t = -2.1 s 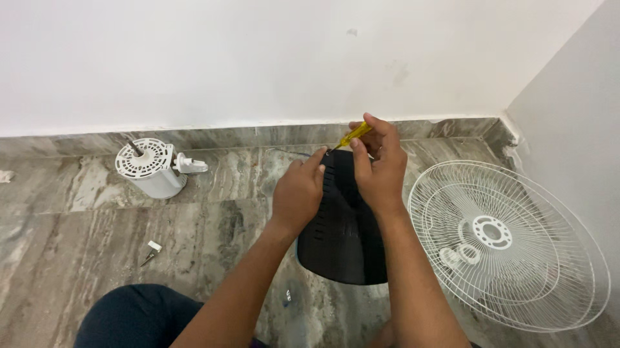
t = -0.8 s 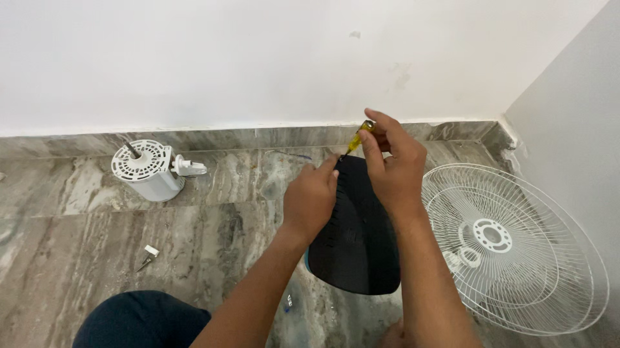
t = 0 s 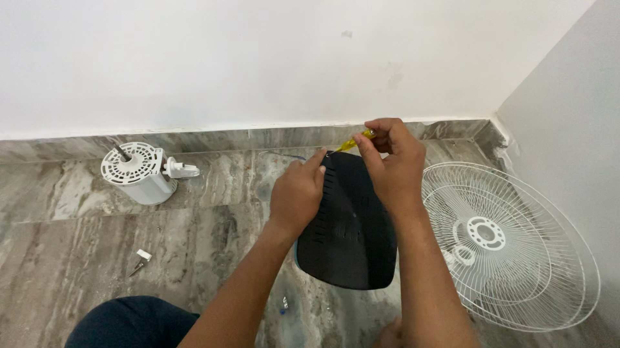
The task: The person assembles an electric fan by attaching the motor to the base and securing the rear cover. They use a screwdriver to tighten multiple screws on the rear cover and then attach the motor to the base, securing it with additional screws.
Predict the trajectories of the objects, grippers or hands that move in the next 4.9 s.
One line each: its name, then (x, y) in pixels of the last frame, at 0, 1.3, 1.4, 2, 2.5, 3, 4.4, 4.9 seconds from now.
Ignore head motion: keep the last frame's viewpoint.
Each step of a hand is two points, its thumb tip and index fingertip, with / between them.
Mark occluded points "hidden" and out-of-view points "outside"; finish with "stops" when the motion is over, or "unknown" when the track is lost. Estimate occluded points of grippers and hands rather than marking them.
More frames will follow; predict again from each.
left hand: (323, 168)/(323, 149) (328, 173)/(329, 155) (327, 174)/(329, 155) (323, 171)/(323, 152) (334, 173)/(335, 154) (334, 173)/(334, 153) (327, 170)/(328, 152) (328, 172)/(329, 151)
right hand: (358, 136)/(368, 122) (354, 138)/(355, 115) (357, 142)/(352, 115) (351, 142)/(357, 135) (356, 127)/(368, 127) (365, 140)/(364, 133) (369, 153)/(359, 146) (365, 151)/(358, 140)

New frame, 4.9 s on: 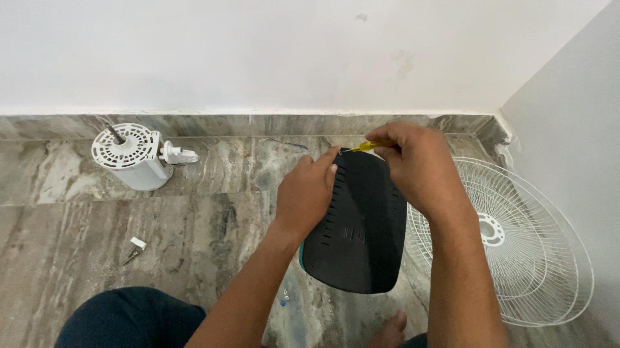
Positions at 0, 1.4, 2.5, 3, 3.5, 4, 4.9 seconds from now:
yellow screwdriver: (369, 146) (365, 148) (356, 174) (339, 211) (334, 222) (285, 248) (163, 258)
teal fan base with black cover: (355, 222) (353, 226) (332, 215) (318, 216) (318, 205) stops
left hand: (334, 167)/(336, 145) (335, 171)/(337, 149) (299, 200)/(292, 182) (278, 199)/(277, 186) (260, 200)/(260, 196) (144, 257)/(144, 251) (107, 278)/(108, 274)
right hand: (378, 148)/(371, 135) (372, 146)/(371, 138) (365, 151)/(364, 147) (332, 186)/(331, 184) (329, 193)/(325, 192) (260, 250)/(260, 247) (147, 267)/(150, 262)

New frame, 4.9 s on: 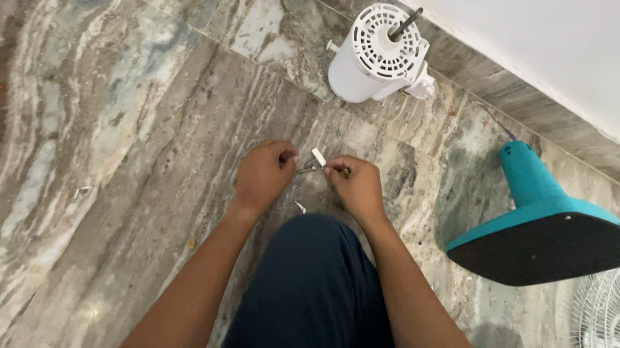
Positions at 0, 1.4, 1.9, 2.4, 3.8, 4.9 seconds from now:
yellow screwdriver: (345, 171) (391, 169) outside outside outside outside
teal fan base with black cover: (542, 232) (542, 232) (542, 232) (522, 244) (500, 272) (508, 271)
small silver screw: hidden (377, 156) outside outside outside outside
left hand: (293, 159)/(292, 153) (368, 154)/(366, 149) outside/(610, 275) outside outside outside
right hand: (327, 169)/(328, 165) (378, 158)/(376, 148) outside/(603, 264) outside outside outside

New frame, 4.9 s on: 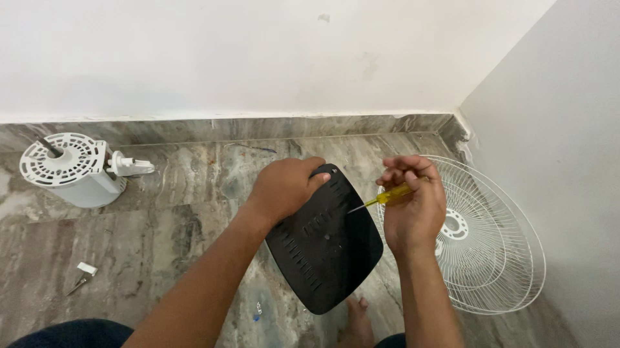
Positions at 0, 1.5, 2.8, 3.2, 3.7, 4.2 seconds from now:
yellow screwdriver: (386, 197) (355, 173) (358, 174) (356, 173) (361, 177) (361, 172)
left hand: (326, 175)/(322, 167) (316, 168)/(315, 162) (323, 171)/(319, 168) (323, 171)/(320, 167) stops
right hand: (407, 175)/(404, 162) (349, 173)/(359, 168) (362, 171)/(367, 163) (360, 171)/(366, 168) (354, 175)/(365, 168) (361, 175)/(366, 162)

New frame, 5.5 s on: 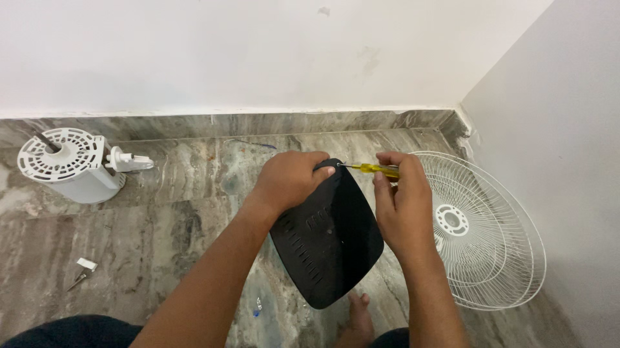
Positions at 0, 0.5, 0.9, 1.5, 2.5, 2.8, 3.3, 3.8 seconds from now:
yellow screwdriver: (373, 168) (367, 169) (368, 169) (365, 169) (354, 174) (356, 174) (356, 179) (338, 158)
teal fan base with black cover: (326, 234) (326, 232) (323, 234) (324, 233) (320, 230) (321, 230) (306, 218) (291, 218)
small silver screw: (340, 164) (338, 163) (339, 167) (337, 165) (329, 162) (330, 163) (320, 174) (320, 174)
left hand: (332, 169)/(327, 164) (331, 168)/(325, 165) (333, 173)/(327, 166) (332, 172)/(325, 168) (323, 169)/(319, 158) (328, 171)/(320, 163) (321, 185)/(314, 168) (274, 201)/(270, 177)
right hand: (376, 171)/(381, 158) (369, 173)/(369, 162) (358, 164)/(366, 164) (370, 173)/(375, 162) (360, 182)/(360, 176) (361, 172)/(364, 167) (360, 175)/(368, 170) (344, 167)/(328, 191)

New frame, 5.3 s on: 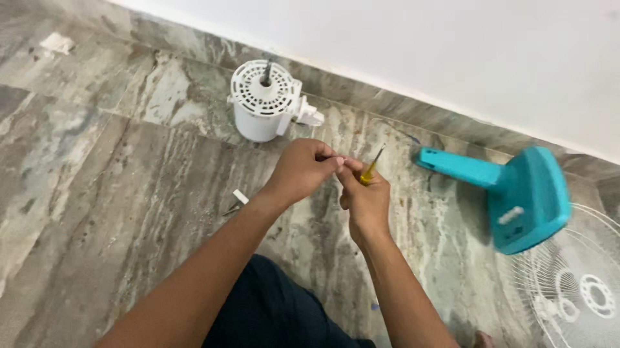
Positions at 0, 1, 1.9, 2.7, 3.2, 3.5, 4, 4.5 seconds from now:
yellow screwdriver: (369, 172) outside (504, 246) (479, 250) (491, 239) (541, 221) (557, 254) (530, 244)
teal fan base with black cover: (518, 195) (536, 209) (534, 202) (519, 183) (527, 187) (524, 187) (526, 189) (524, 192)
small silver screw: (340, 160) hidden (483, 241) (463, 231) (473, 232) stops
left hand: (342, 159)/(337, 164) (511, 239)/(533, 210) (454, 225)/(463, 186) (472, 242)/(467, 183) (474, 245)/(471, 190) (474, 245)/(468, 187) (473, 247)/(470, 189) (472, 249)/(471, 191)
right hand: (339, 166)/(337, 158) outside (482, 243)/(481, 235) (472, 244)/(467, 226) (466, 236)/(480, 227) (535, 238)/(548, 213) (535, 248)/(538, 234) (515, 242)/(528, 230)

